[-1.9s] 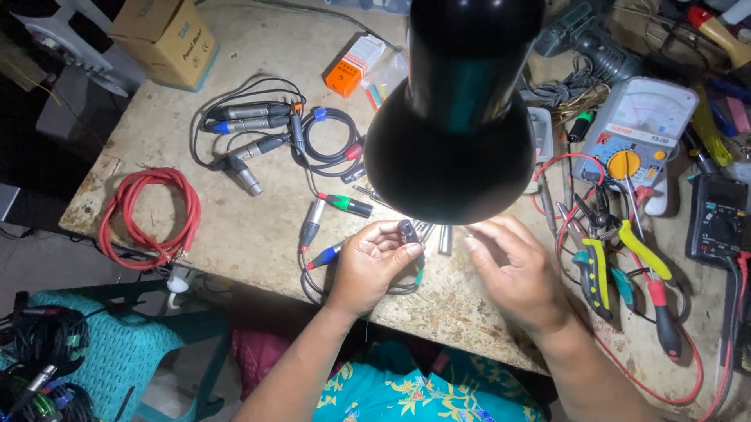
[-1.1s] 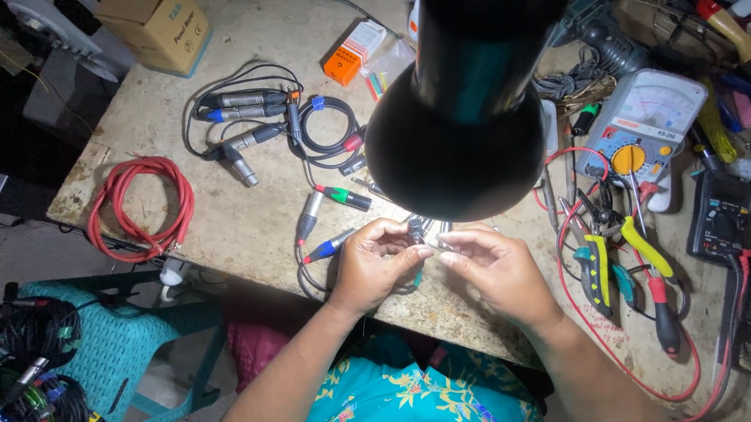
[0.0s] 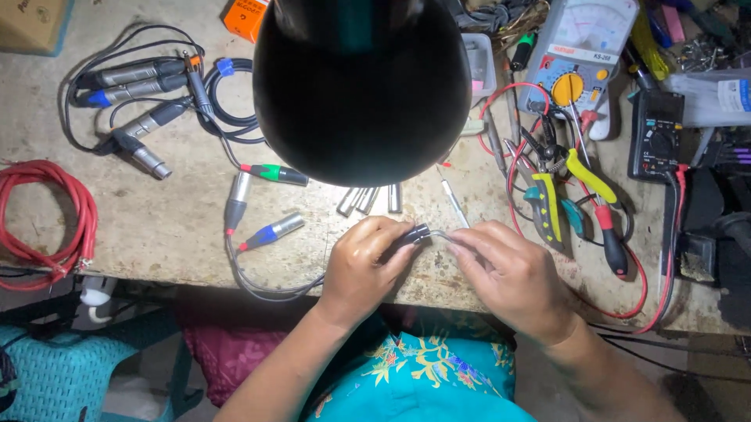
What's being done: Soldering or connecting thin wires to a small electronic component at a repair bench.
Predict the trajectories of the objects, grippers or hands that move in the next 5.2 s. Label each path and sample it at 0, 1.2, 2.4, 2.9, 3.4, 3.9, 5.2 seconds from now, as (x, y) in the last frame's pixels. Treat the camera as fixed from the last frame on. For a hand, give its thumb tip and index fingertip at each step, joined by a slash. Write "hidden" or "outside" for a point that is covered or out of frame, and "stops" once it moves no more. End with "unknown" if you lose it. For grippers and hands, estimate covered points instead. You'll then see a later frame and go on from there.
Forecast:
small black connector insert: (417, 234) (419, 237) (406, 224) (410, 228) (412, 230) (405, 224) (387, 216)
short thin bent wire: (439, 234) (440, 239) (426, 230) (429, 233) (436, 235) (427, 231) (401, 232)
left hand: (415, 244)/(415, 226) (417, 246)/(418, 233) (403, 235)/(405, 213) (406, 239)/(408, 217) (409, 242)/(409, 220) (406, 236)/(402, 215) (382, 230)/(381, 204)
right hand: (449, 247)/(443, 235) (450, 249)/(440, 234) (435, 241)/(431, 233) (447, 244)/(434, 233) (448, 241)/(434, 221) (435, 242)/(426, 235) (408, 240)/(404, 232)

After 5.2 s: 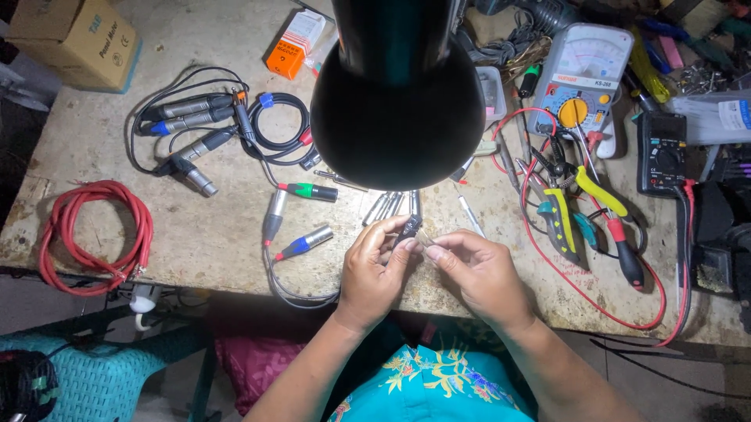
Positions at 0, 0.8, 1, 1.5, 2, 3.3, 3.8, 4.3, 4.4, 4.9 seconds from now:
small black connector insert: (411, 227) (408, 227) (405, 226) (404, 224) (399, 224) (400, 226) (404, 230) (395, 228) (395, 227) (401, 234)
short thin bent wire: (424, 243) (420, 240) (419, 238) (417, 238) (411, 236) (416, 238) (420, 239) (441, 213) (425, 226) (411, 243)
right hand: (430, 250)/(426, 243) (427, 243)/(423, 236) (428, 250)/(419, 249) (424, 240)/(423, 236) (416, 242)/(413, 240) (421, 241)/(417, 233) (426, 244)/(415, 238) (440, 217)/(441, 214) (427, 229)/(424, 225) (421, 248)/(410, 245)

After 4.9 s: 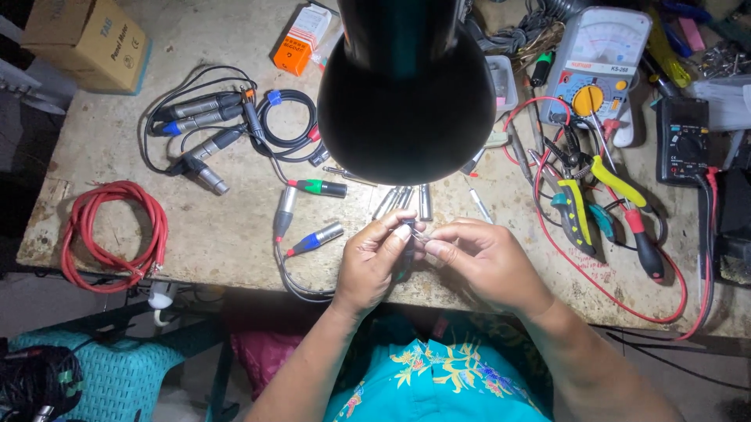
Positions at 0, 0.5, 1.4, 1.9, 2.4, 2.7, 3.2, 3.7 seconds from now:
small black connector insert: (410, 229) (407, 229) (408, 227) (416, 229) (409, 228) (406, 227) (405, 226) (425, 236)
short thin bent wire: (420, 238) (421, 235) (423, 233) (430, 231) (422, 236) (422, 233) (418, 230) (443, 224)
left hand: (405, 231)/(414, 211) (400, 227)/(412, 208) (409, 235)/(413, 204) (417, 244)/(411, 214) (402, 236)/(406, 214) (399, 234)/(406, 211) (399, 231)/(405, 205) (419, 257)/(403, 227)
right hand: (430, 242)/(419, 240) (426, 242)/(415, 240) (431, 237)/(424, 230) (439, 233)/(426, 227) (429, 238)/(420, 230) (435, 237)/(427, 226) (425, 232)/(417, 222) (429, 246)/(420, 239)

